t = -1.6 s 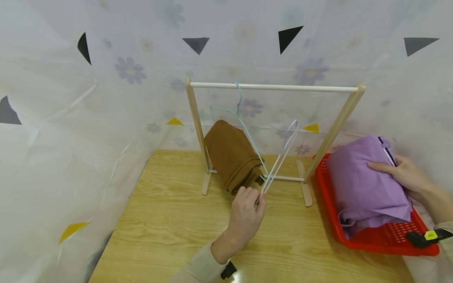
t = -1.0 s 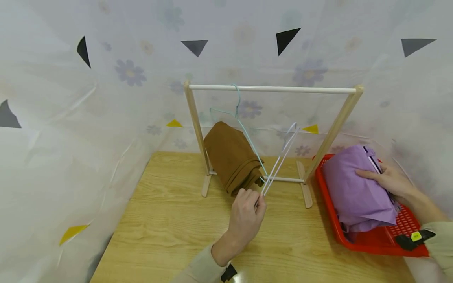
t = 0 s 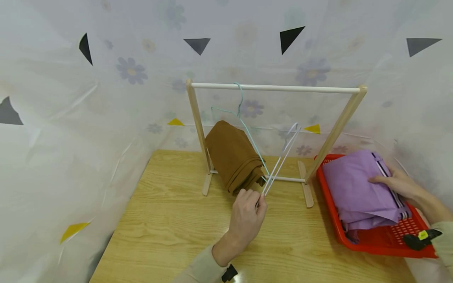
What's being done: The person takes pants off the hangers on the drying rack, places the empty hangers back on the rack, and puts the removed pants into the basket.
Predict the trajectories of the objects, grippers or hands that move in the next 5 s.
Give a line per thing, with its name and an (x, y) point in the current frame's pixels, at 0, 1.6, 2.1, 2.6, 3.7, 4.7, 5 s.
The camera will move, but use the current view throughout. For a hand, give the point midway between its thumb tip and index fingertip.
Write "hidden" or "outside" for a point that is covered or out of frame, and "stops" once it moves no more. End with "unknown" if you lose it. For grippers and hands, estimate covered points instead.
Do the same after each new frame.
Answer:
purple pants: (363, 191) hidden hidden (354, 207) stops

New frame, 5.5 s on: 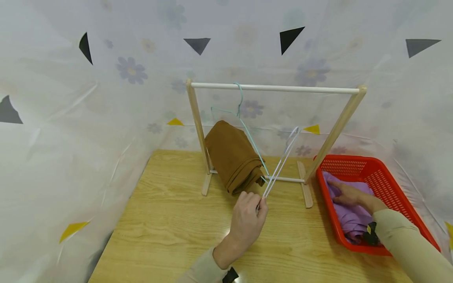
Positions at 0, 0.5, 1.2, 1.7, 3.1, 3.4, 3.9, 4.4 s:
right hand: (332, 191) (335, 195) (343, 209) (343, 219) (340, 225) (341, 223) (345, 217) (345, 196)

